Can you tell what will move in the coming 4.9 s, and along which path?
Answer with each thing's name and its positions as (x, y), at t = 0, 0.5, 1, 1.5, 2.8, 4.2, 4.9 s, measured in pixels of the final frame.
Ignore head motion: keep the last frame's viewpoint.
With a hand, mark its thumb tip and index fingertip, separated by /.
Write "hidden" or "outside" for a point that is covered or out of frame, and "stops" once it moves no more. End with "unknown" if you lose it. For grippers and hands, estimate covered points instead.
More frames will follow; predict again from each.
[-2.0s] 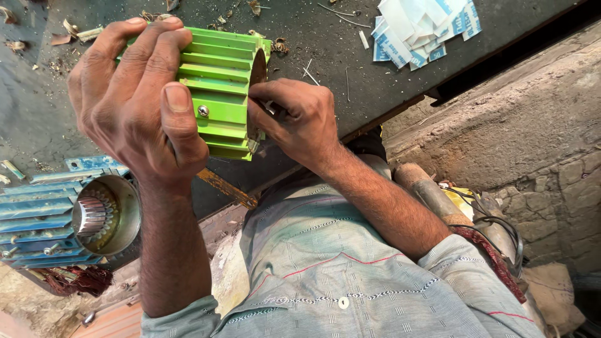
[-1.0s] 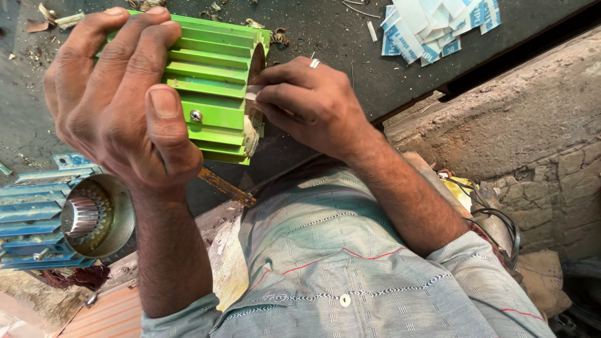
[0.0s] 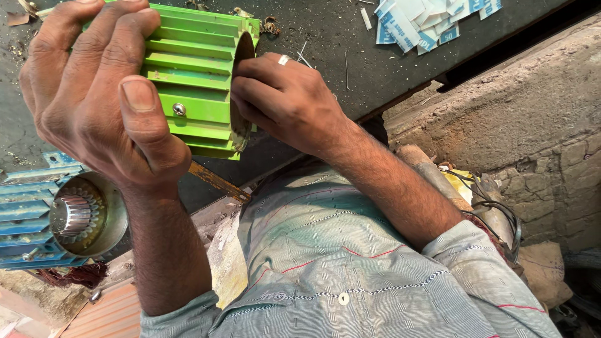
green finned motor housing: (178, 80) (181, 84) (184, 79) (187, 84) (185, 95) (156, 102) (156, 102)
small insulation paper piece: hidden hidden hidden hidden (348, 78) (283, 196) (282, 204)
left hand: (127, 96)/(156, 23) (133, 100)/(157, 27) (135, 96)/(162, 22) (144, 100)/(169, 31) (142, 87)/(162, 37) (272, 194)/(263, 179) (270, 199)/(269, 194)
right hand: (237, 102)/(239, 84) (245, 100)/(241, 87) (242, 97)/(244, 78) (265, 117)/(240, 93) (348, 89)/(361, 84) (290, 208)/(282, 184) (292, 218)/(282, 196)

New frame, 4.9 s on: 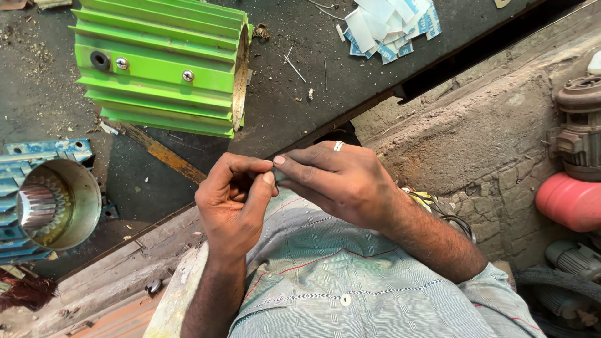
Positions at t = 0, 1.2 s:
small insulation paper piece: (279, 175) (245, 77)
right hand: (289, 186)/(281, 162) (205, 72)/(206, 58)

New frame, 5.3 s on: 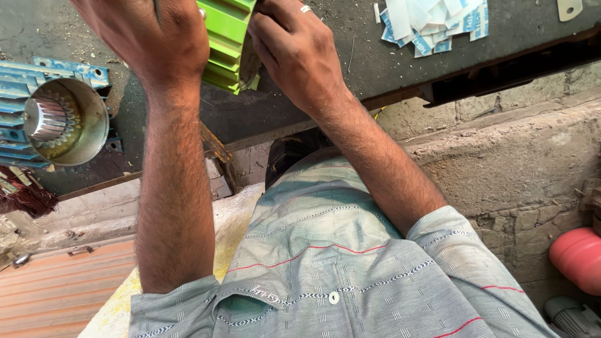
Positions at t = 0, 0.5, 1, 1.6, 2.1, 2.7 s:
green finned motor housing: hidden hidden hidden (257, 35) (236, 48) (236, 48)
small insulation paper piece: hidden hidden hidden (404, 57) (342, 175) (350, 171)
right hand: (255, 34)/(257, 22) (280, 67)/(250, 33) (373, 38)/outside (397, 62)/(409, 49) (350, 163)/(355, 146) (339, 179)/(350, 172)

